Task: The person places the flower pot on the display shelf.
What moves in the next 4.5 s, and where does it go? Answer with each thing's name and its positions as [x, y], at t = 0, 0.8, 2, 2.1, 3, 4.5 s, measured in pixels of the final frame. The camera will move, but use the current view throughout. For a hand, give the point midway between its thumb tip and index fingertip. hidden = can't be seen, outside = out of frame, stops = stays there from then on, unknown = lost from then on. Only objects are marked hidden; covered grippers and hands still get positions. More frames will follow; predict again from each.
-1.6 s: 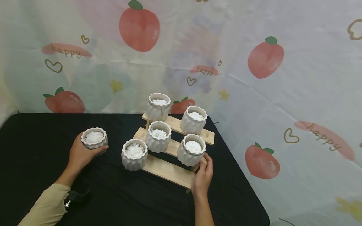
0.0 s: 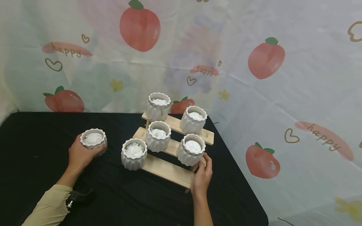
white ribbed flower pot: [93, 141] [88, 152] [92, 167] [94, 168] [105, 176] [139, 175]
left hand: [102, 140] [97, 150] [104, 164] [105, 165] [117, 174] [149, 175]

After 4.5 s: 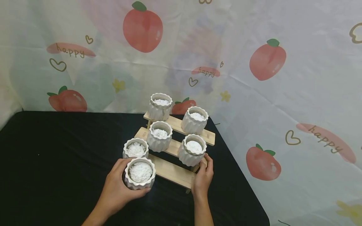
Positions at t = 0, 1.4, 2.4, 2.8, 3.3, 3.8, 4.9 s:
white ribbed flower pot: [140, 175] [160, 169] [166, 166] stops
left hand: [150, 174] [170, 168] [175, 165] [177, 164] [176, 163] [177, 163] [175, 165]

